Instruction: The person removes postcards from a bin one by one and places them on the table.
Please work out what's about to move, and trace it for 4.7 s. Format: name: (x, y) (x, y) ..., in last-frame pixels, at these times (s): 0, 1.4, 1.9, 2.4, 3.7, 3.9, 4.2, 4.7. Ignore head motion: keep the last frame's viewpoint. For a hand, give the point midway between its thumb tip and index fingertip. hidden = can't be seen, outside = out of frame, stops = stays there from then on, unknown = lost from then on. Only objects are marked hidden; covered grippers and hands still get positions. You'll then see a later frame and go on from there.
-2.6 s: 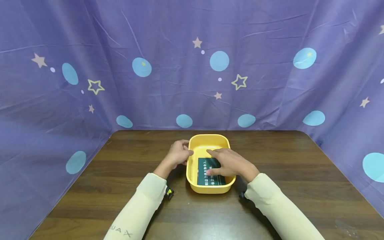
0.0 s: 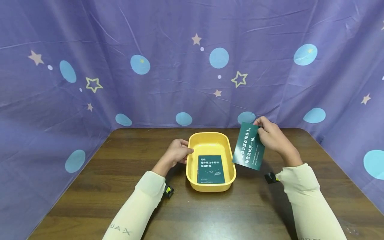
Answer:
green postcard with two long lines of white text: (250, 146) (250, 165) stops
right hand: (253, 126) (243, 154) (238, 146) (219, 137) (205, 166) (205, 165) (203, 162) (204, 154)

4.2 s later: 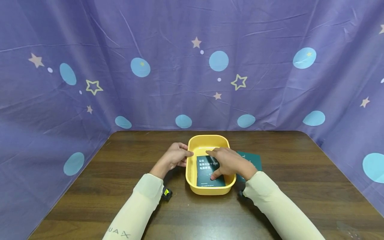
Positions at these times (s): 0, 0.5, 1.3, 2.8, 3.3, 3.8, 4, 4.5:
green postcard with small text and planet drawings: (211, 171) (211, 167) (214, 155) (252, 151) (251, 164) (250, 167) stops
right hand: (203, 165) (203, 156) (213, 137) (253, 135) (245, 146) (241, 156) (241, 158) (242, 159)

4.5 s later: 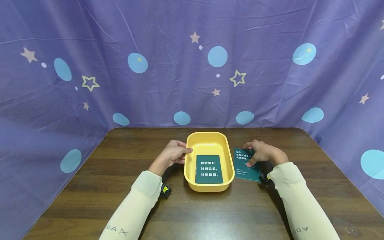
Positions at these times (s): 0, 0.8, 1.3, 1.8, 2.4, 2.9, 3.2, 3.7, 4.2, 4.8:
green postcard with three even rows of white text: (209, 169) (209, 169) (209, 169) (209, 169) (209, 169) (209, 169) (209, 168) (209, 165) (208, 163) (213, 149)
right hand: (240, 157) (230, 138) (212, 141) (202, 153) (202, 165) (202, 167) (202, 164) (202, 159) (204, 147) (215, 131)

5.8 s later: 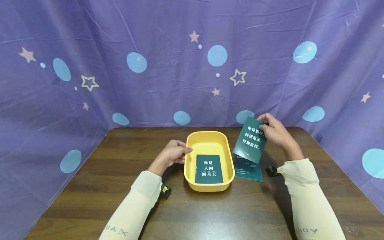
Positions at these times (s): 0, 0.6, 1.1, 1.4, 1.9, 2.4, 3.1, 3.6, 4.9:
green postcard with three even rows of white text: (251, 140) (249, 157) (248, 162) stops
right hand: (255, 123) (248, 140) (239, 148) (239, 150) (238, 153) (234, 139) (212, 140) (203, 149) (201, 164)

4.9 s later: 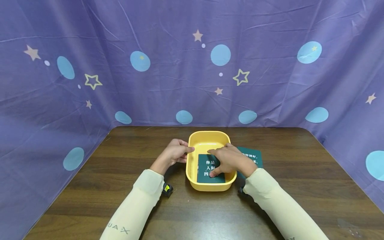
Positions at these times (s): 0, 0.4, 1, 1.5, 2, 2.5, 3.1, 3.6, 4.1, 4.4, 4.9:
green postcard with large text 你是人间四月天: (211, 168) (211, 167) (211, 164) (210, 163) (211, 158) (220, 144) (246, 130) (253, 137) (251, 152) (250, 156) (250, 161)
right hand: (203, 163) (203, 163) (203, 156) (204, 147) (208, 139) (222, 124) (252, 112) (258, 119) (252, 134) (246, 140) (244, 149)

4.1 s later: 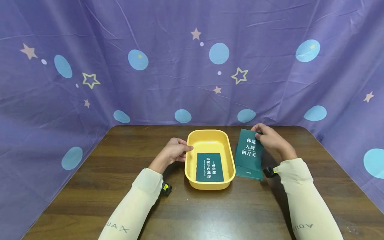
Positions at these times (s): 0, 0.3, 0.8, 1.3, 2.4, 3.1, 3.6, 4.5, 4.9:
green postcard with large text 你是人间四月天: (250, 151) (249, 154) (248, 160) stops
right hand: (250, 133) (244, 139) (242, 148) (241, 153) (227, 135) (206, 144) (201, 158) stops

